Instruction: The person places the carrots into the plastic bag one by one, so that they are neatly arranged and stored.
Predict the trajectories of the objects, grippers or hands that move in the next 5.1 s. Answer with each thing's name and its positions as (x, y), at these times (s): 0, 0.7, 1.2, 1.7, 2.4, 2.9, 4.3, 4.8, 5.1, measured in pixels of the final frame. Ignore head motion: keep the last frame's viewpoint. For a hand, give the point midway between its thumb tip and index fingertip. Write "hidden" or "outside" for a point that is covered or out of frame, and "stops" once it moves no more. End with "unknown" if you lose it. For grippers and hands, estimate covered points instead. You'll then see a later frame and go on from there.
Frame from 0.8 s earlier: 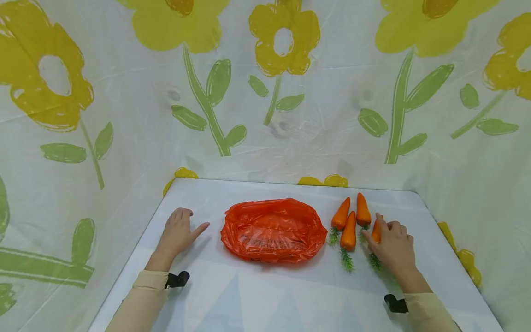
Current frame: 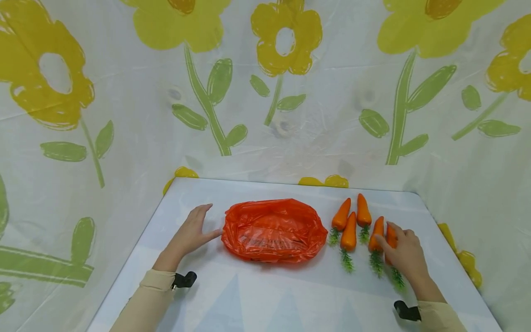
left hand: (215, 219) (225, 223) (229, 224) (234, 227) (234, 231) stops

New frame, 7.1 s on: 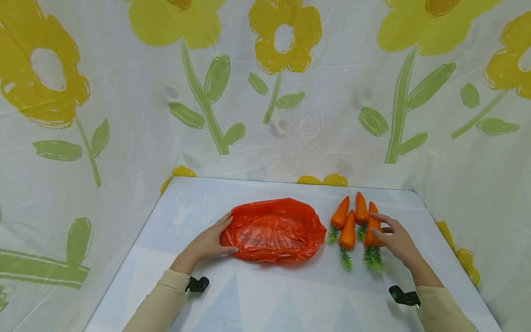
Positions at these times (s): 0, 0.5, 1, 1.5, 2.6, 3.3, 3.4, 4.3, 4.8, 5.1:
orange toy carrot with green leaves: (374, 226) (368, 225) (363, 224) (358, 223) (350, 223) (343, 222) (342, 222) (335, 221) (331, 220) (328, 220)
right hand: (369, 222) (363, 220) (358, 220) (352, 220) (344, 219) (338, 220) (337, 220) (331, 219) (327, 220) (324, 220)

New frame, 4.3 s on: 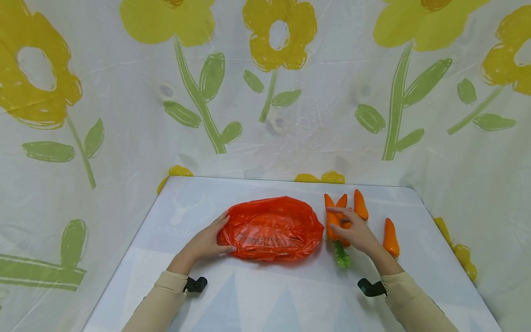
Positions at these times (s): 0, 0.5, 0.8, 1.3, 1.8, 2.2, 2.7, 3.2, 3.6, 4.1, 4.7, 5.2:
orange toy carrot with green leaves: (333, 219) (328, 218) (326, 218) (322, 217) (317, 217) (313, 217) (309, 218) (303, 220) (299, 221) (293, 224) (285, 224) (280, 225)
right hand: (328, 217) (324, 218) (321, 218) (317, 217) (312, 218) (308, 217) (303, 218) (297, 220) (293, 221) (286, 224) (279, 224) (274, 225)

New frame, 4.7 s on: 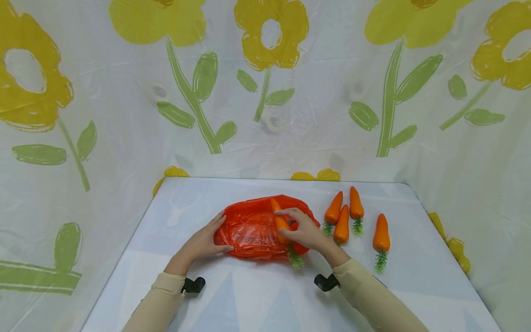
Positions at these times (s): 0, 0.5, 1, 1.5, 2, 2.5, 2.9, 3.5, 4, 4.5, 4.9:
orange toy carrot with green leaves: (281, 222) (276, 223) (271, 225) (264, 227) (259, 227) (257, 226) (252, 227) (248, 227) (244, 227) (240, 229) (238, 230)
right hand: (275, 223) (270, 224) (265, 224) (259, 226) (254, 227) (251, 226) (246, 226) (240, 225) (236, 226) (232, 227) (232, 228)

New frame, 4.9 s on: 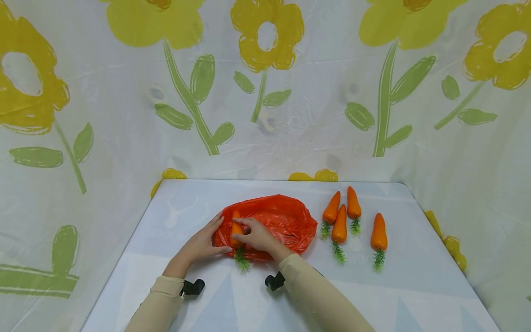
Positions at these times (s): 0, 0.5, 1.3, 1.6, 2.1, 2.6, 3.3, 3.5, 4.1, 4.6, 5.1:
right hand: (230, 229) (230, 231) (230, 230) (233, 229) (237, 229) (244, 226) (254, 220) (257, 218) (262, 219) (267, 218) (274, 215)

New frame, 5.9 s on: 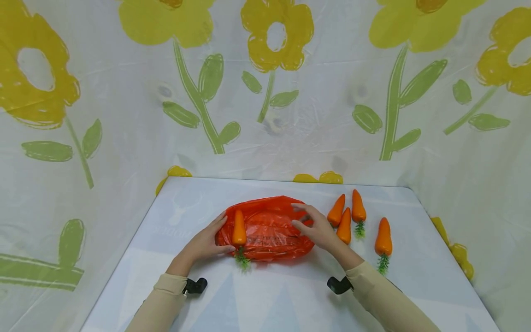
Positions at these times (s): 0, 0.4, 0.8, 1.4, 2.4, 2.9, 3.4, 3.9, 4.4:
right hand: (290, 215) (296, 215) (302, 216) (309, 218) (324, 222) (333, 222) (340, 224) (346, 225) (343, 227)

